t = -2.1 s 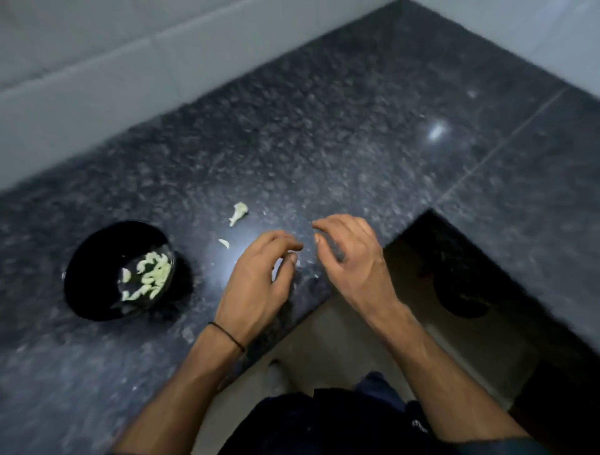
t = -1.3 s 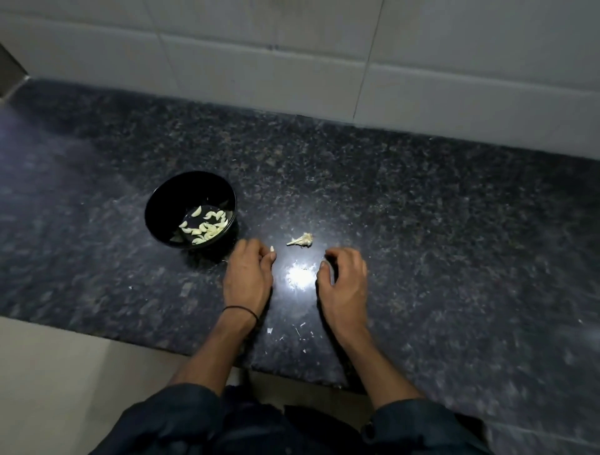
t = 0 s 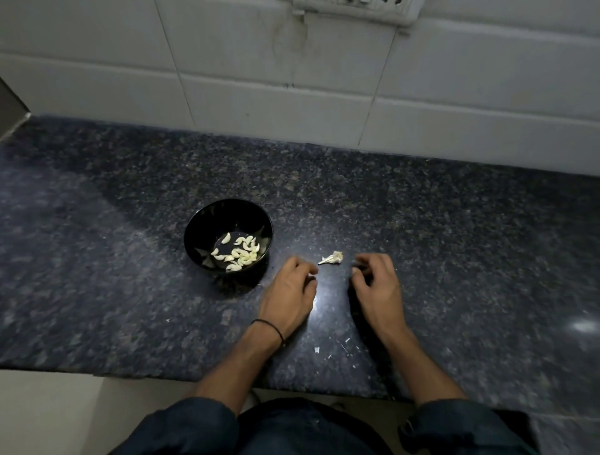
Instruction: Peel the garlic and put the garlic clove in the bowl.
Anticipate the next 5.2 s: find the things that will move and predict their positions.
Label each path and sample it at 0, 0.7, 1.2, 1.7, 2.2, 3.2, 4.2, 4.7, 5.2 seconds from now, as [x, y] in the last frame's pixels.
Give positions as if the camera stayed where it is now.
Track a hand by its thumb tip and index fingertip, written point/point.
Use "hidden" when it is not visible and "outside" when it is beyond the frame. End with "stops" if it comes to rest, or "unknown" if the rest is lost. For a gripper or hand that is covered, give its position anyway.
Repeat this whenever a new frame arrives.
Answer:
garlic bulb remnant with stem: [333, 258] [344, 254] [345, 264] [342, 269] [344, 274] [338, 275] [337, 269] [339, 271] [348, 250]
small garlic clove: hidden hidden hidden hidden hidden hidden hidden [331, 277] [317, 280]
left hand: [314, 280]/[317, 273] [317, 262]/[324, 256] [342, 263]/[344, 263] [337, 268]/[340, 270] [340, 267]/[342, 274] [332, 273]/[338, 278] [328, 267]/[333, 275] [329, 269]/[332, 274] [316, 272]/[316, 284]
right hand: [357, 271]/[356, 259] [349, 253]/[345, 255] [350, 262]/[345, 265] [348, 269]/[344, 267] [346, 271]/[342, 270] [342, 276]/[340, 273] [335, 273]/[333, 272] [342, 272]/[339, 271] [354, 252]/[353, 254]

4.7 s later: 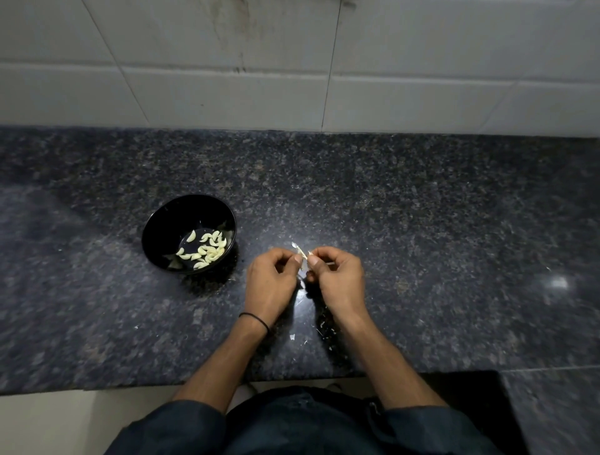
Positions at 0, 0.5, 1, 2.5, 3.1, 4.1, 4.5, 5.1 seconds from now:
garlic bulb remnant with stem: [306, 257] [317, 234] [323, 239] stops
small garlic clove: [300, 264] [286, 268] [294, 267] [334, 271] [333, 277] [332, 275] [324, 271] [328, 268]
left hand: [297, 256]/[300, 260] [284, 261]/[285, 272] [292, 264]/[293, 264] [323, 278]/[324, 282] [330, 279]/[325, 280] [325, 277]/[326, 280] [313, 270]/[318, 278] [318, 266]/[324, 277]
right hand: [311, 257]/[307, 257] [323, 236]/[323, 238] [325, 238]/[325, 220] [344, 270]/[338, 277] [340, 273]/[339, 280] [337, 273]/[334, 276] [335, 268]/[330, 276] [339, 264]/[333, 270]

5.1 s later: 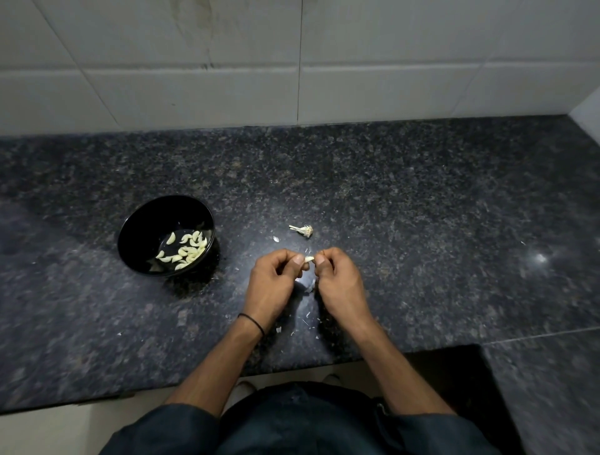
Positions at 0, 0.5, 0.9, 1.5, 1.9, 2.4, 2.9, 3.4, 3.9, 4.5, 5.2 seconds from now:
left hand: [299, 257]/[305, 268] [296, 257]/[301, 263] [297, 256]/[303, 263] [300, 255]/[307, 266] [300, 252]/[306, 267] [294, 250]/[299, 267] [295, 259]/[299, 267] [291, 249]/[293, 266] [291, 247]/[295, 264] [296, 261]/[310, 252] [314, 255]/[319, 257]
right hand: [319, 254]/[314, 260] [313, 259]/[309, 262] [313, 256]/[310, 262] [313, 263]/[308, 264] [315, 263]/[311, 271] [311, 256]/[312, 263] [306, 260]/[306, 260] [309, 256]/[308, 259] [314, 253]/[312, 255] [325, 251]/[316, 256] [323, 254]/[322, 260]

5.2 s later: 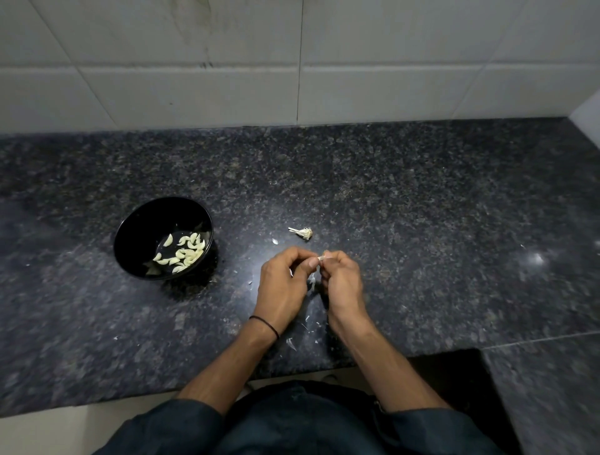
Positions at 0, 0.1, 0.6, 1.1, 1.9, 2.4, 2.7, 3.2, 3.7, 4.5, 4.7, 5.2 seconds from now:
small garlic clove: [320, 258] [320, 258] [319, 258] [308, 255] [306, 265] [270, 266] [247, 265] [250, 273] stops
papery garlic skin scraps: [311, 280] [311, 280] [311, 280] [311, 280] [311, 280] [311, 280] [309, 286] [306, 296] [303, 306] [309, 311] [311, 313] [316, 316]
left hand: [313, 258]/[318, 261] [315, 259]/[318, 258] [318, 265]/[318, 257] [308, 263]/[309, 254] [301, 269]/[308, 264] [269, 270]/[274, 266] [248, 270]/[247, 263] [240, 285]/[240, 273] [253, 313]/[254, 301] [254, 335]/[255, 313] [255, 335]/[256, 313] [261, 335]/[263, 318]
right hand: [323, 258]/[321, 264] [326, 254]/[321, 266] [329, 252]/[324, 265] [326, 257]/[322, 264] [312, 255]/[315, 267] [313, 271]/[305, 271] [288, 251]/[276, 242] [318, 321]/[293, 296] [313, 301]/[304, 287] [291, 339]/[283, 325] [301, 334]/[293, 325] [317, 302]/[309, 300]

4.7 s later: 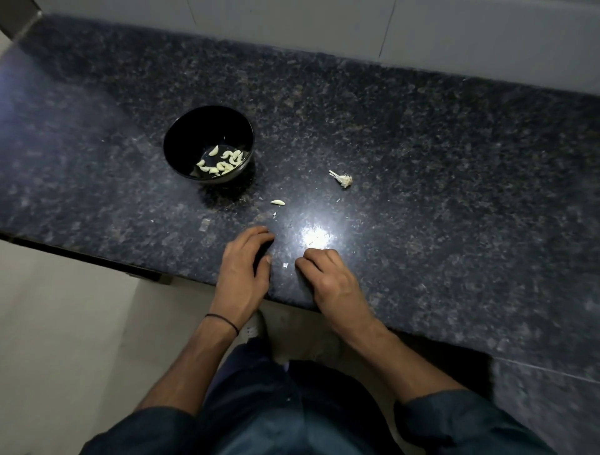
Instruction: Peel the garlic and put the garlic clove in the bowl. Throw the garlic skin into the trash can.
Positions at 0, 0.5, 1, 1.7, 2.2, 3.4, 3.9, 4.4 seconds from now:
papery garlic skin scraps: [323, 245] [324, 247] [320, 283] [306, 348] outside outside stops
left hand: [264, 259]/[271, 239] [269, 260]/[276, 246] [293, 259]/[294, 261] [293, 263]/[288, 272] outside outside unknown
right hand: [307, 273]/[301, 262] [330, 248]/[323, 242] [329, 279]/[335, 268] [317, 339]/[327, 332] outside outside outside outside

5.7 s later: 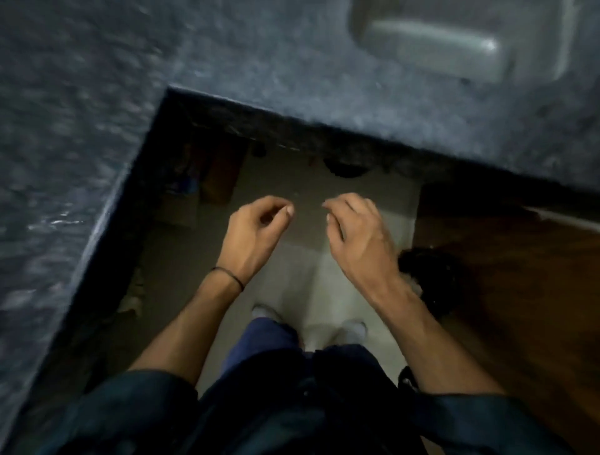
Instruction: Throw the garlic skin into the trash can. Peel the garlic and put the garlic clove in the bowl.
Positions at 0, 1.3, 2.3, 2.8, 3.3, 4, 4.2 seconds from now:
left hand: [291, 209]/[296, 208] outside outside outside outside outside outside
right hand: [333, 218]/[328, 206] [4, 219]/outside [5, 219]/outside outside outside outside outside

